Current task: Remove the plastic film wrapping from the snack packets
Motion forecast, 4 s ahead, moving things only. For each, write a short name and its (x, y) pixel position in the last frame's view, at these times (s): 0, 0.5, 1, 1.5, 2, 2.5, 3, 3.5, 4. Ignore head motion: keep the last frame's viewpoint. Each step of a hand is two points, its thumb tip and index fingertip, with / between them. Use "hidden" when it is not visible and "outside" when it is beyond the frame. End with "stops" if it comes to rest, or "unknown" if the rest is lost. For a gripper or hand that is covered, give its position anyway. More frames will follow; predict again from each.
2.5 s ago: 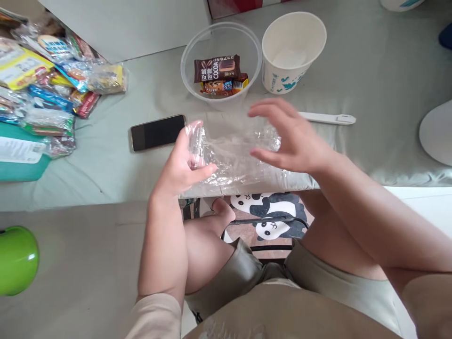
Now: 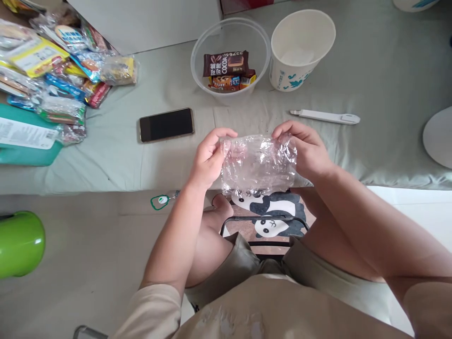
clear plastic film sheet: (258, 165) (254, 140) (253, 139) (261, 153) (249, 161) (257, 156) (248, 148) (260, 144) (261, 151)
left hand: (232, 136)/(232, 136) (233, 129)/(225, 121) (243, 140)/(241, 141) (236, 162)/(242, 152) (240, 143)/(241, 122) (257, 156)/(260, 146) (252, 148)/(250, 129) (250, 136)/(255, 140) (255, 157)/(259, 126)
right hand: (272, 137)/(272, 135) (265, 136)/(276, 117) (264, 141)/(267, 144) (287, 131)/(283, 129) (248, 170)/(252, 173) (249, 163)/(253, 163) (259, 147)/(263, 133) (267, 133)/(271, 132) (271, 128)/(266, 133)

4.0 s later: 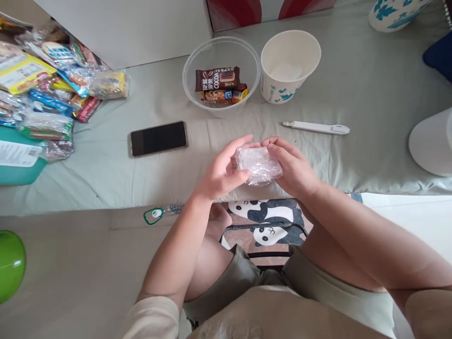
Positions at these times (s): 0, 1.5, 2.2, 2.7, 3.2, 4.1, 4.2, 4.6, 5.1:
clear plastic film sheet: (258, 165) (255, 155) (288, 48) hidden hidden hidden hidden (288, 74) (288, 74)
yellow and white snack packet bundle: (109, 85) (109, 85) (109, 85) (109, 85) (109, 85) (151, 104) (182, 137) (240, 149) (243, 140)
clear plastic film wrapping: (105, 85) (105, 85) (105, 85) (105, 85) (105, 85) (150, 98) (184, 137) (239, 147) (242, 139)
white utility knife: (316, 127) (316, 127) (316, 127) (316, 127) (316, 127) (316, 127) (316, 127) (312, 117) (259, 153)
left hand: (252, 171)/(254, 140) (246, 164)/(254, 155) (249, 174)/(257, 169) (251, 195)/(256, 189) (119, 149)/(138, 161) (162, 139)/(151, 133) (200, 147)/(178, 126) (233, 135)/(227, 136) (233, 130)/(234, 130)
right hand: (266, 143)/(262, 146) (251, 162)/(258, 149) (303, 38)/(301, 43) (274, 70)/(283, 73) unknown

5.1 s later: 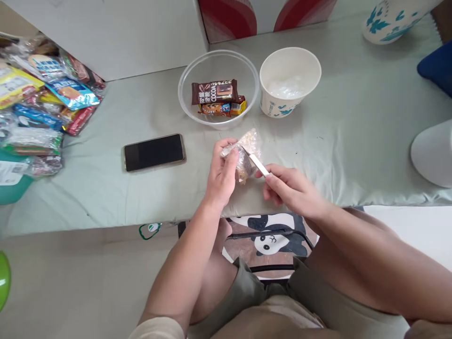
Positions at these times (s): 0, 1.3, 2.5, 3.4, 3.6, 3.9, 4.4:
yellow and white snack packet bundle: (245, 155) (224, 154) (263, 172) (245, 168) (235, 160) (260, 174) (245, 174)
clear plastic film wrapping: (244, 153) (241, 175) (264, 167) (255, 157) (261, 153) (270, 164) (263, 173)
white utility knife: (263, 169) (313, 139) stops
left hand: (235, 147)/(235, 144) (209, 150)/(210, 143) (257, 172)/(249, 149) (247, 165)/(222, 147) (233, 157)/(214, 145) (257, 170)/(237, 149) (224, 183)/(223, 175)
right hand: (263, 177)/(258, 182) (257, 194)/(258, 196) (270, 174)/(274, 161) (303, 145)/(300, 153) (308, 145)/(312, 135) (281, 174)/(273, 176) (266, 181)/(261, 178)

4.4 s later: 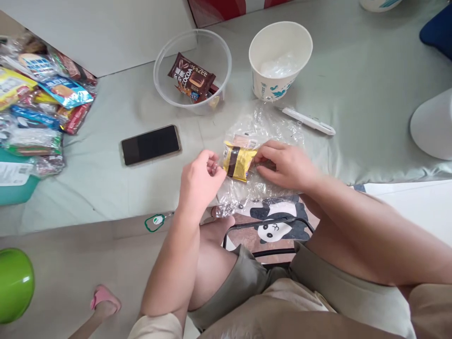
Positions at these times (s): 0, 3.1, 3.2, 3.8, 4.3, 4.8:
yellow and white snack packet bundle: (239, 160) (260, 9) (240, 31) (192, 83) (198, 74) (198, 74)
clear plastic film wrapping: (258, 158) (243, 156) (243, 166) (242, 164) (239, 175) (256, 156)
left hand: (220, 170)/(219, 162) (206, 152)/(207, 154) (208, 155)/(208, 156) (207, 157)/(208, 160) (206, 144)/(206, 153) (211, 146)/(202, 140)
right hand: (261, 166)/(257, 164) (266, 23)/outside unknown

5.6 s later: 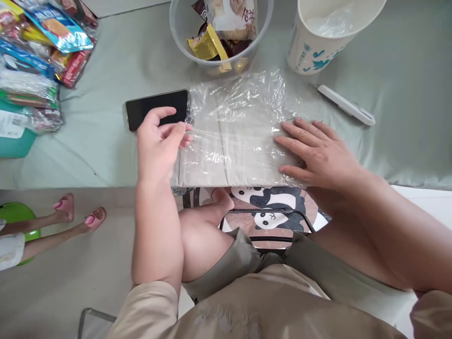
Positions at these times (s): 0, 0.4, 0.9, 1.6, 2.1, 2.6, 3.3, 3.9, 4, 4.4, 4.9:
clear plastic film wrapping: (239, 132) (234, 130) (221, 158) (269, 157) (282, 136) (283, 133) (268, 146) (265, 146) (268, 148) (267, 154) (274, 149)
left hand: (185, 119)/(174, 114) (185, 145)/(182, 128) unknown
right hand: (280, 168)/(271, 140) (279, 169)/(272, 139) (295, 160)/(296, 161) (303, 114)/(298, 135) (337, 103)/(328, 121) (333, 110)/(330, 110) (330, 121)/(330, 131) (326, 133)/(321, 146) (330, 130)/(324, 144) (327, 144)/(322, 153) (417, 97)/(390, 108)

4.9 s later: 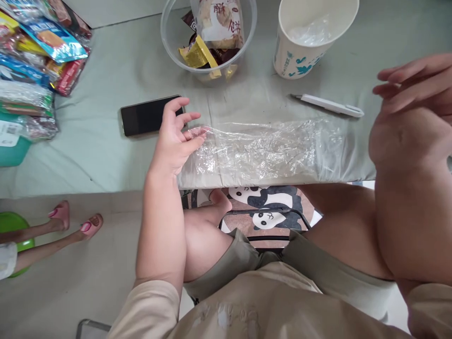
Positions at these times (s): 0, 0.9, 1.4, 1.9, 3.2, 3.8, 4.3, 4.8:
clear plastic film wrapping: (265, 151) (241, 135) (252, 136) (249, 153) (250, 134) (254, 135) (277, 123) (257, 129)
left hand: (209, 141)/(187, 104) (198, 117)/(187, 103) (209, 108)/(206, 102) (234, 142)/(207, 98) (222, 136)/(209, 96) (192, 99)/(177, 64) (236, 130)/(205, 72) (214, 91)/(221, 107)
right hand: (385, 100)/(364, 110) (270, 123)/(286, 141) (282, 134)/(291, 138) (274, 149)/(265, 149) (285, 130)/(274, 124) (280, 138)/(290, 84) (324, 102)/(326, 63) (321, 116)/(320, 86)

